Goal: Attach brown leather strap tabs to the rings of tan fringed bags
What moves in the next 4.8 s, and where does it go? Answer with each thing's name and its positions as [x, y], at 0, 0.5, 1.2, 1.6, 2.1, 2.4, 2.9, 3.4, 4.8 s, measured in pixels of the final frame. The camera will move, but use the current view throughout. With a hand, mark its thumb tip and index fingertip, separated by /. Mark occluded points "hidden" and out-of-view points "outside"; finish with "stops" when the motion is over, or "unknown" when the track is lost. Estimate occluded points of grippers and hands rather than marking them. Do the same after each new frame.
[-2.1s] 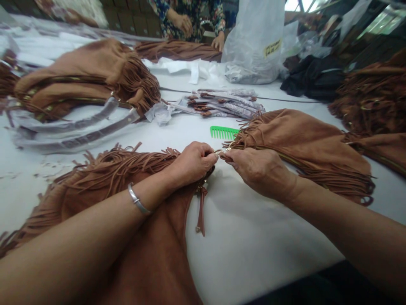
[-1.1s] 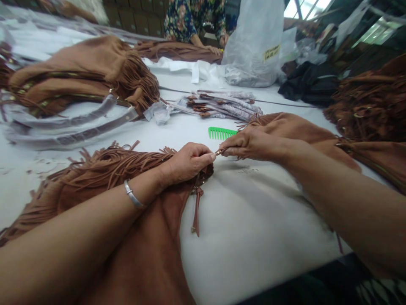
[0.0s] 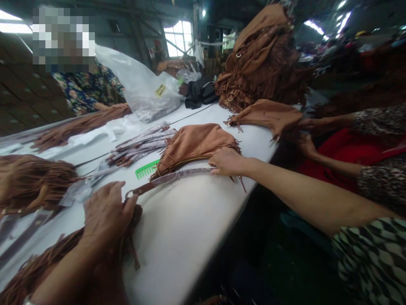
tan fringed bag: [70, 271] outside outside outside outside outside outside outside outside
plastic-wrapped brown leather strap: [184, 174] [188, 182] [159, 205] [134, 229] [110, 260] [133, 246] [143, 240] [148, 209] [118, 196]
left hand: [135, 192]/[126, 183] [192, 210]/[190, 208] [105, 251]/[117, 251] [125, 249]/[131, 244] [72, 293]/[94, 286] [66, 275]/[84, 285] [63, 266]/[81, 274] outside/[191, 291] [131, 208]/[133, 218]
right hand: [213, 172]/[215, 170] [217, 168]/[201, 172] [164, 208]/[174, 206] [148, 233]/[162, 226] [130, 258]/[152, 242] [136, 243]/[163, 229] [134, 227]/[122, 203] [145, 218]/[162, 213] [129, 216]/[141, 210]

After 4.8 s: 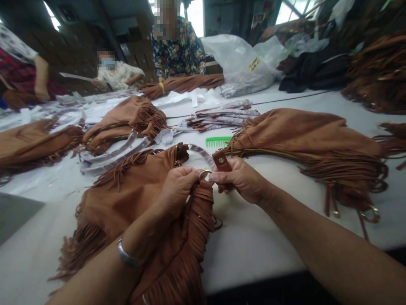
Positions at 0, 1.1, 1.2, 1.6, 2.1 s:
tan fringed bag: [143, 220] [145, 232] [143, 231] [139, 230] [143, 229]
plastic-wrapped brown leather strap: [204, 154] [213, 165] stops
left hand: [209, 172]/[205, 181] [215, 187]/[217, 192] [216, 185]/[219, 195] [201, 174]/[213, 192] unknown
right hand: [209, 179]/[216, 179] [222, 187]/[227, 188] [223, 187]/[227, 187] [217, 184]/[217, 180] [221, 188]/[226, 183]

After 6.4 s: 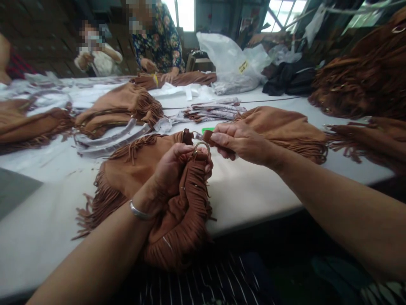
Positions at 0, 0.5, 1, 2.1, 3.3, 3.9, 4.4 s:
left hand: [192, 147]/[206, 157] [199, 150]/[206, 160] [204, 154]/[210, 161] [211, 157]/[215, 162] [216, 166]/[220, 172] [219, 161]/[218, 169] [223, 165]/[221, 171]
right hand: [211, 134]/[214, 144] [212, 139]/[213, 144] [209, 146]/[209, 143] [207, 135]/[218, 137] [200, 132]/[223, 146] [217, 155]/[224, 146] [216, 154]/[229, 149]

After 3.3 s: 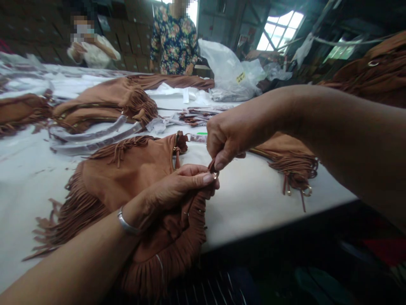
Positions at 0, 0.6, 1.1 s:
plastic-wrapped brown leather strap: [204, 141] [196, 136] [198, 138]
right hand: [199, 137]/[223, 154] [214, 163]/[222, 154] [213, 162]/[228, 157]

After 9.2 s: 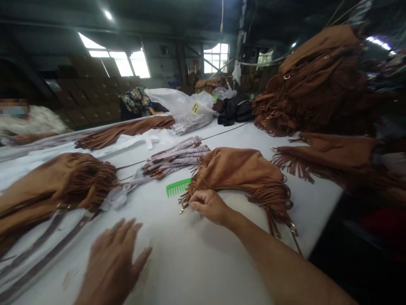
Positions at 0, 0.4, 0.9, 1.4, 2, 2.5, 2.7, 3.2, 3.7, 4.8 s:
tan fringed bag: [241, 174] [233, 174] [236, 149] outside outside [111, 287] outside [82, 301] [86, 270] [101, 271]
left hand: [147, 237]/[140, 220] [153, 246]/[154, 244] [144, 247]/[147, 247] [33, 240]/[52, 242] [123, 209]/[129, 202] [153, 191]/[152, 192] [138, 194]/[138, 192] [139, 207]/[140, 195] [125, 210]/[132, 199] [152, 211]/[154, 204]
right hand: [191, 202]/[191, 205] [215, 184]/[203, 173] [222, 109]/[222, 110] [134, 228]/[126, 234] [134, 244]/[128, 231] [136, 235]/[133, 234] [133, 243]/[135, 245] [130, 182]/[135, 181] [138, 208]/[142, 202] [155, 188]/[154, 200]

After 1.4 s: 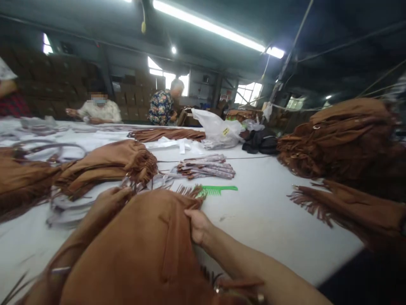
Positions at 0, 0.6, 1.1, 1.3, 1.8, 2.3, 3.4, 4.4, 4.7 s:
tan fringed bag: [146, 250] [168, 232] [192, 222] [190, 227] [184, 220] [180, 208] [172, 218] [163, 212] [156, 211]
left hand: [131, 187]/[131, 194] [184, 187]/[183, 185] [202, 183]/[198, 184] [194, 181]/[192, 181] [193, 190]/[193, 183] [184, 189]/[186, 184] [193, 198]/[195, 194] [197, 205]/[192, 209] [197, 219]/[198, 213]
right hand: [182, 204]/[176, 207] [179, 216]/[174, 207] [187, 208]/[180, 208] [188, 211]/[182, 216] [193, 171]/[192, 172] [192, 190]/[193, 188] [200, 182]/[196, 191] [200, 202]/[202, 215] [210, 166]/[208, 166]

